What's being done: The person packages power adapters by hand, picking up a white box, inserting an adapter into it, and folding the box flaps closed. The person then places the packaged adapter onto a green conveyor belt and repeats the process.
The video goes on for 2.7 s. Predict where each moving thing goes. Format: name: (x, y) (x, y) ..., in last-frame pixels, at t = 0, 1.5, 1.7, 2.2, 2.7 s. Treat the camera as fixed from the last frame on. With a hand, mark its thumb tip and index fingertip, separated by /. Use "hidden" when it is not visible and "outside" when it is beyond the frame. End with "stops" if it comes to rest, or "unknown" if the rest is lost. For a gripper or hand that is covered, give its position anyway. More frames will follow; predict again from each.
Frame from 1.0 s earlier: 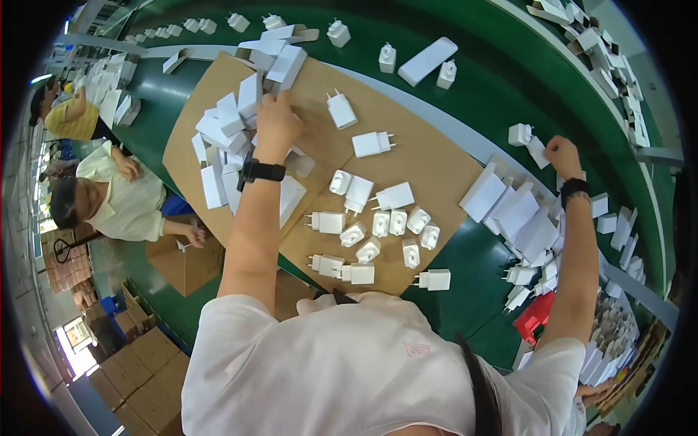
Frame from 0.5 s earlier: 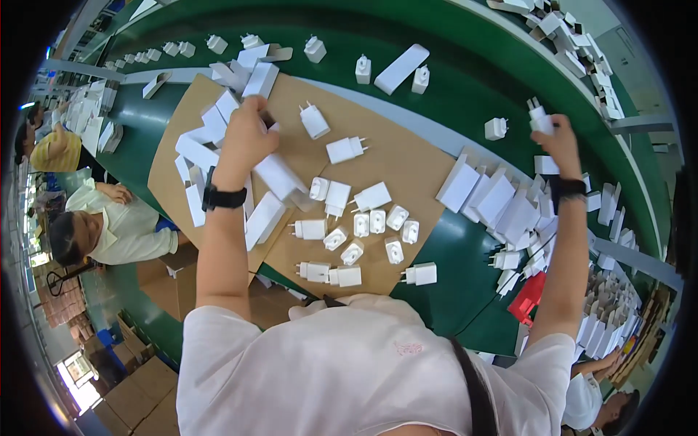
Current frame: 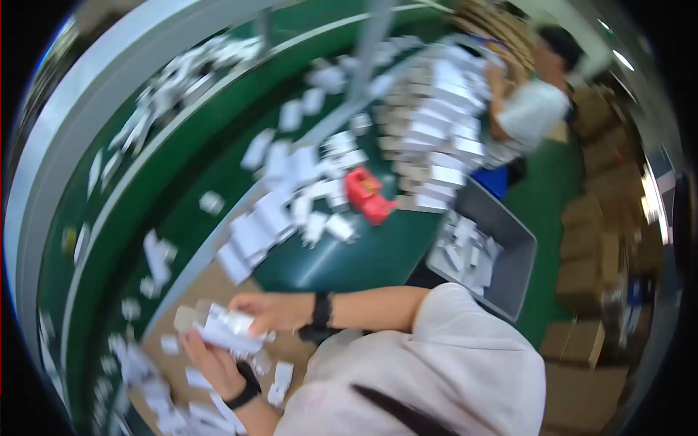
white cardboard box: (221, 334) (275, 294) (260, 275) (265, 148) (251, 163)
white power adapter: (239, 323) (277, 275) (266, 270) hidden hidden
white cardboard box: (156, 257) (156, 257) (156, 257) (156, 257) (185, 212)
white power adapter: (212, 203) (212, 203) (212, 203) (212, 203) (232, 166)
left hand: (193, 331)/(189, 313) (294, 301)/(269, 289) (275, 285)/(256, 274) (172, 341)/(159, 337) (194, 227)/(172, 219)
right hand: (252, 334)/(231, 315) (292, 284)/(279, 270) (278, 283)/(254, 239) (255, 138)/(246, 120) (238, 166)/(231, 158)

